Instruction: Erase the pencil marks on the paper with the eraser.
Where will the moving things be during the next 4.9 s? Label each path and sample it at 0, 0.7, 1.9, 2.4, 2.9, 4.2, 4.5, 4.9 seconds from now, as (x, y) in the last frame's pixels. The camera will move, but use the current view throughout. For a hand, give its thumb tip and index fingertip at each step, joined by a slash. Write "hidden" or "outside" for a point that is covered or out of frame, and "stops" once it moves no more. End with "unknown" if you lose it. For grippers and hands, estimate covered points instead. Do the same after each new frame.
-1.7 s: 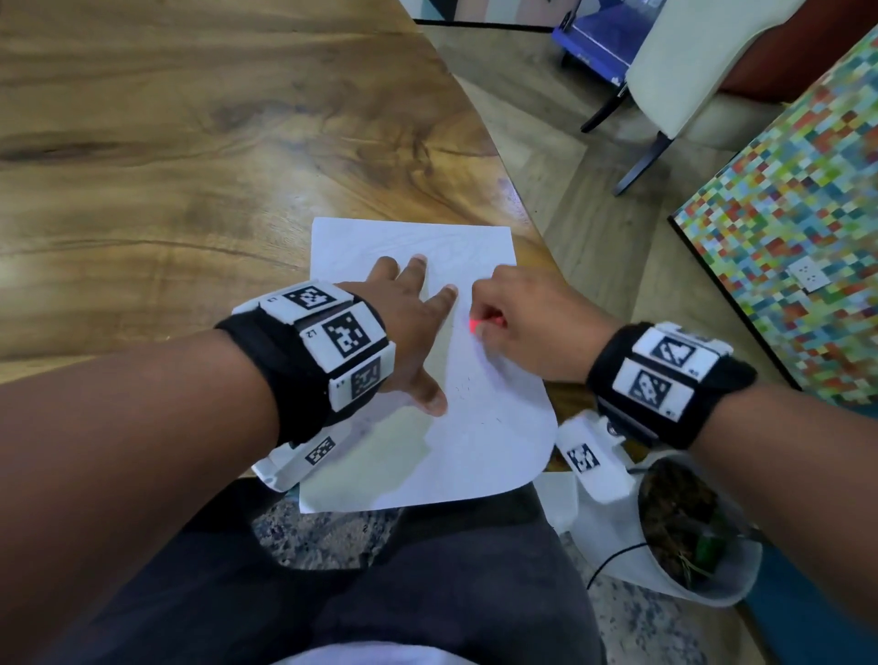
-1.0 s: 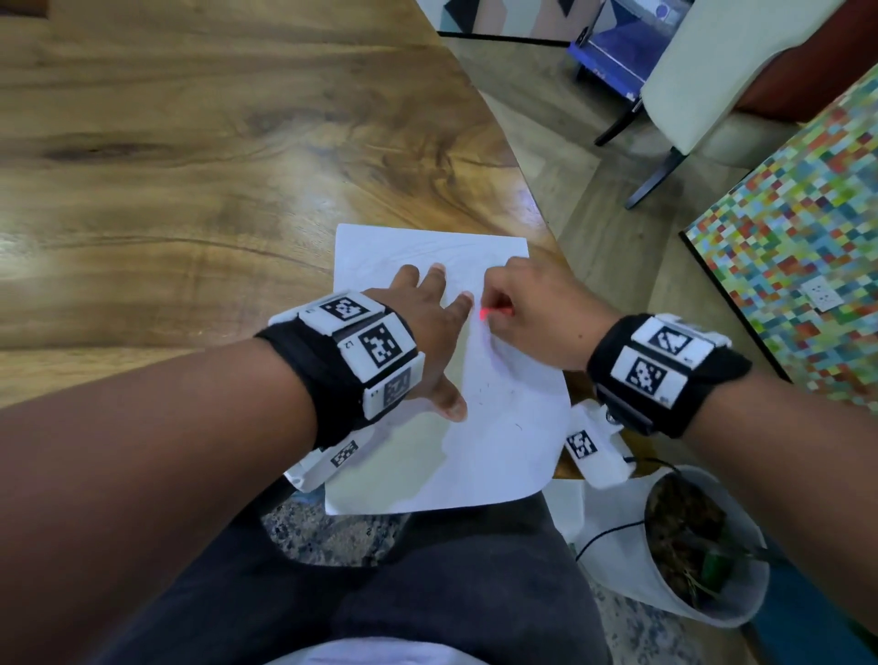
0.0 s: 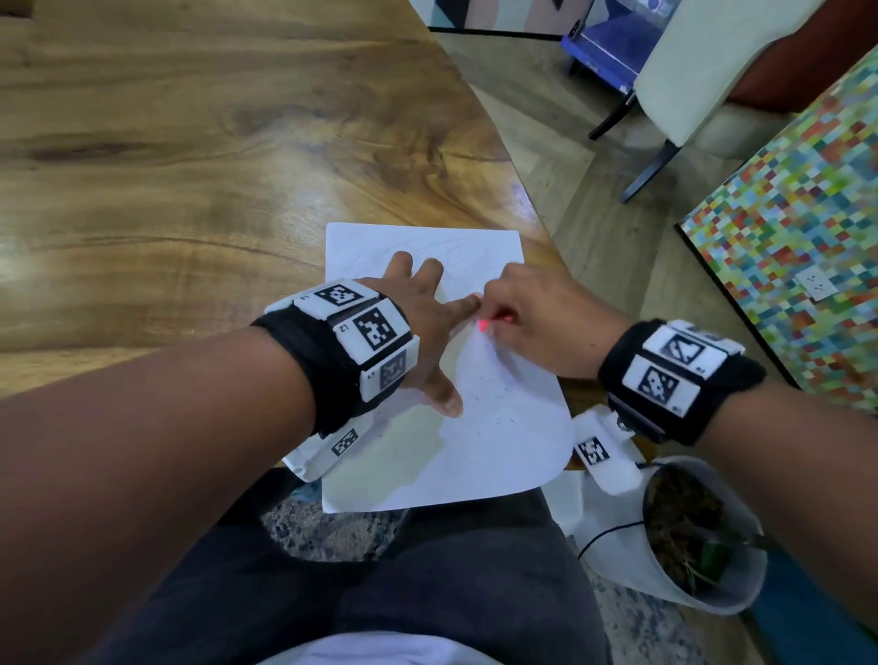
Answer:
white sheet of paper: (434, 357) (434, 356) (434, 353) (435, 355) (434, 356) (430, 385) (422, 393) (423, 394)
small pink-red eraser: (486, 325) (496, 357) (520, 327) (520, 346) (529, 315) (514, 326) (512, 335) (505, 310)
left hand: (461, 410)/(481, 292) (465, 409)/(495, 295) (467, 406)/(501, 300) (484, 417)/(508, 298) (481, 422)/(501, 293) (494, 416)/(473, 326) (469, 405)/(470, 278) (472, 406)/(470, 279)
right hand: (488, 320)/(484, 326) (502, 355)/(497, 359) (525, 329)/(528, 332) (523, 349)/(524, 353) (532, 316)/(536, 322) (520, 324)/(517, 326) (515, 334)/(514, 337) (512, 305)/(510, 310)

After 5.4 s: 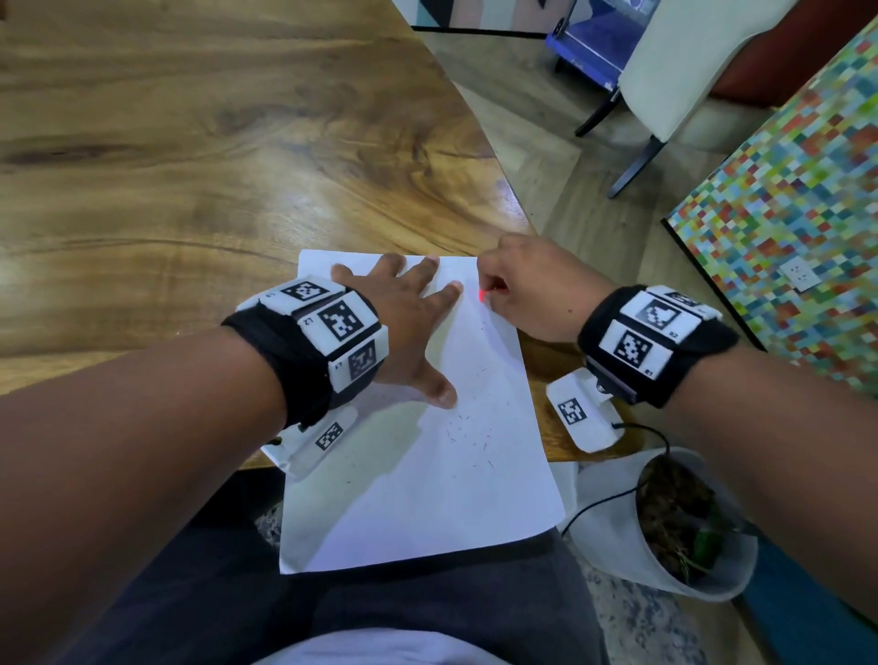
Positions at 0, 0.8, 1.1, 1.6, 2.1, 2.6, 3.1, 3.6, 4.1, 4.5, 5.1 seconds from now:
small pink-red eraser: (484, 295) (468, 309) (476, 284) (469, 255) (464, 252) (458, 266) (459, 282) (455, 295) (424, 366) (429, 323) (433, 281)
left hand: (453, 400)/(455, 279) (441, 399)/(455, 284) (440, 394)/(451, 278) (432, 395)/(439, 272) (432, 396)/(430, 269) (432, 396)/(427, 268) (433, 397)/(428, 269) (434, 396)/(431, 272) (409, 411)/(415, 276) (407, 413)/(413, 276) (376, 411)/(389, 275)
right hand: (490, 291)/(490, 297) (470, 307)/(472, 311) (476, 281)/(480, 286) (475, 248)/(475, 255) (469, 238)/(471, 246) (460, 259)/(463, 266) (460, 281)/(465, 285) (457, 294)/(460, 297) (430, 364)/(435, 369) (434, 321)/(439, 324) (435, 276)/(442, 280)

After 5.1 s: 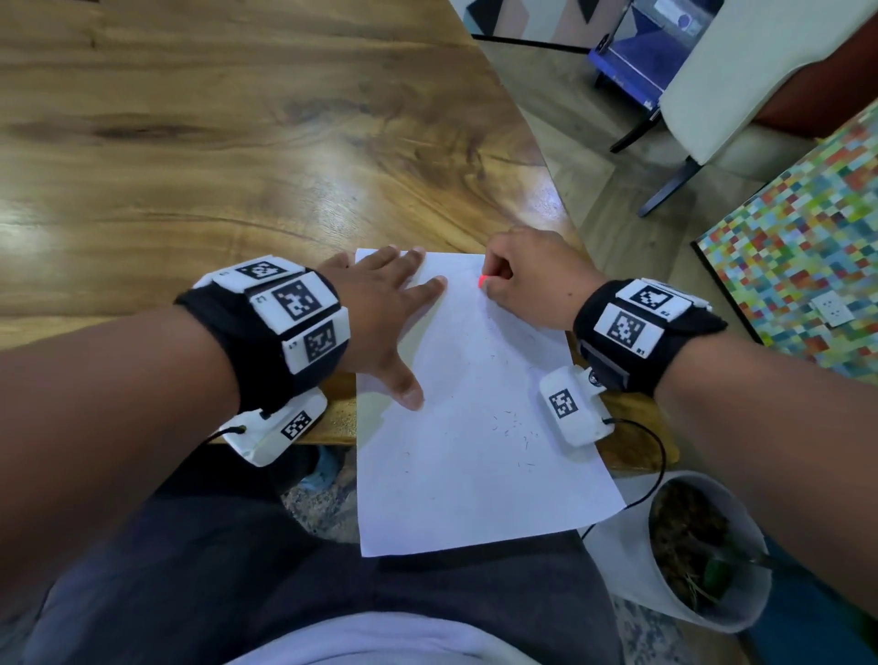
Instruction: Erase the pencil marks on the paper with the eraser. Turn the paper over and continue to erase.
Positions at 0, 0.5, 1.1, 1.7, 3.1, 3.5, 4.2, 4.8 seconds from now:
white sheet of paper: (468, 384) (467, 383) (468, 384) (471, 384) (472, 385) (473, 384) (470, 383) (472, 311)
small pink-red eraser: (483, 281) (472, 287) (477, 281) (445, 314) (420, 348) (430, 309) (388, 352) (481, 309)
left hand: (422, 400)/(441, 271) (418, 403)/(439, 275) (417, 405)/(438, 277) (417, 404)/(432, 271) (389, 387)/(389, 258) (389, 388)/(389, 259) (389, 387)/(389, 260) (396, 334)/(395, 237)
right hand: (485, 276)/(491, 280) (476, 284)/(477, 289) (481, 276)/(485, 283) (452, 311)/(456, 316) (423, 344)/(431, 348) (435, 304)/(444, 311) (392, 357)/(393, 354) (482, 312)/(462, 301)

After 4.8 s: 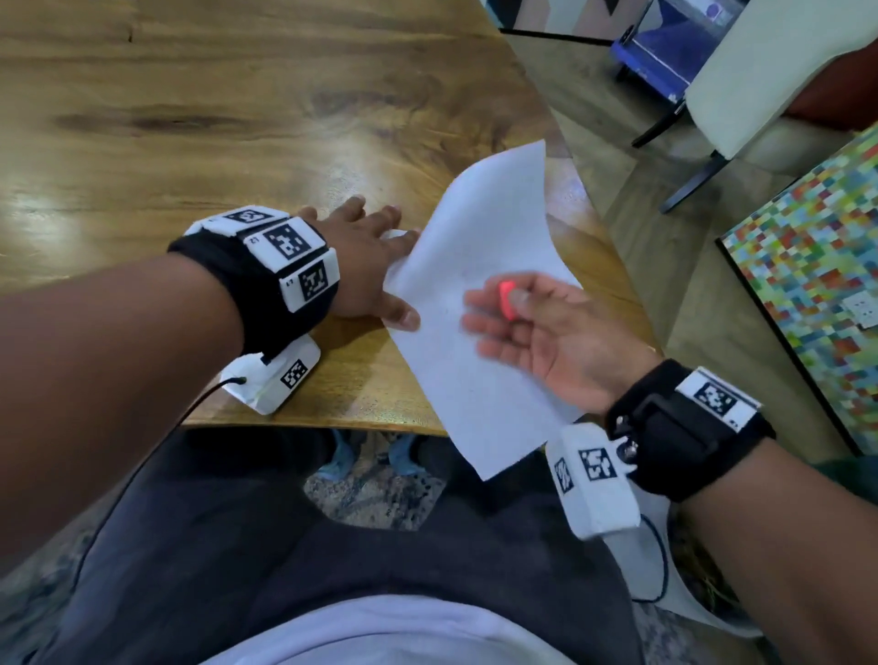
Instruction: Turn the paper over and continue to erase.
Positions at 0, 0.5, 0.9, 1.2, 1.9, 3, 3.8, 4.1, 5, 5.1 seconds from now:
white sheet of paper: (497, 302) (501, 333) (497, 336) (496, 336) (496, 335) (489, 339) (494, 338) stops
small pink-red eraser: (508, 299) (467, 357) (461, 292) (453, 266) (491, 343) (554, 224) (579, 241) (609, 265) (486, 365) (563, 314)
left hand: (421, 323)/(420, 227) (414, 345)/(407, 245) (412, 357)/(404, 237) (405, 365)/(401, 239) (420, 354)/(407, 235) stops
right hand: (509, 301)/(489, 290) (469, 357)/(444, 357) (463, 282)/(443, 282) (449, 259)/(433, 260) (492, 331)/(471, 339) (549, 216)/(538, 215) (572, 237)/(564, 239) (608, 261)/(591, 257) (489, 352)/(470, 357) (558, 304)/(547, 308)

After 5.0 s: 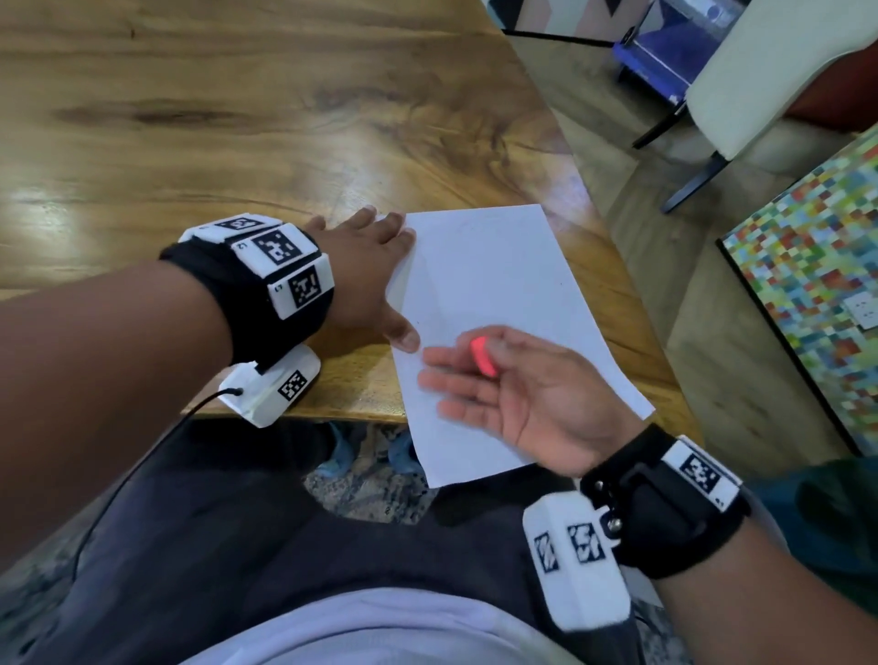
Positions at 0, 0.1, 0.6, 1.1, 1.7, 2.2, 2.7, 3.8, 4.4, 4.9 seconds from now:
white sheet of paper: (497, 329) (497, 328) (494, 293) stops
small pink-red eraser: (484, 357) (561, 306) (561, 247) (491, 289) (478, 326) (465, 360) (466, 374) (460, 359) (489, 345) (515, 349)
left hand: (419, 345)/(407, 227) (418, 346)/(408, 231) (441, 405)/(441, 283) (476, 333)/(443, 271) (452, 388)/(444, 270) (453, 390)/(462, 273) (457, 392)/(478, 285) (457, 407)/(462, 274) (461, 413)/(488, 296) (478, 398)/(496, 297)
right hand: (487, 343)/(468, 348) (557, 296)/(545, 300) (562, 249)/(548, 243) (492, 288)/(490, 291) (485, 323)/(482, 326) (472, 360)/(469, 360) (470, 372)/(469, 373) (467, 360)/(463, 361) (492, 340)/(487, 343) (523, 350)/(516, 355)

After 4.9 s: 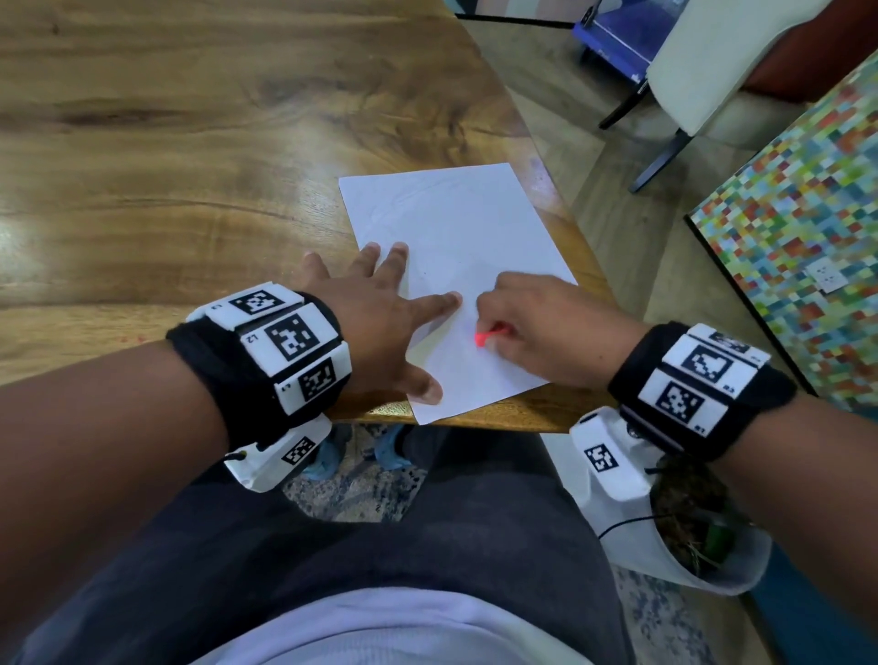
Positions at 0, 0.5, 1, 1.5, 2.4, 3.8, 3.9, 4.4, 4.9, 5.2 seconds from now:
white sheet of paper: (458, 276) (460, 274) (459, 276) (457, 276) (464, 301) (497, 354) stops
small pink-red eraser: (481, 337) (516, 325) (513, 359) (478, 377) (482, 305) (396, 293) (395, 288) (394, 270) (399, 270) (401, 286)
left hand: (447, 390)/(460, 286) (445, 394)/(487, 295) (447, 395)/(494, 296) (448, 395)/(485, 290) (425, 353)/(410, 255) (411, 350)/(390, 253) (411, 350)/(387, 249) (412, 347)/(386, 244) (411, 347)/(388, 244) (412, 351)/(394, 247)
right hand: (489, 337)/(483, 343) (524, 324)/(518, 329) (522, 356)/(516, 362) (487, 380)/(482, 383) (484, 309)/(489, 310) (401, 290)/(407, 289) (398, 283)/(403, 281) (400, 266)/(404, 268) (404, 269)/(410, 268) (407, 282)/(413, 283)

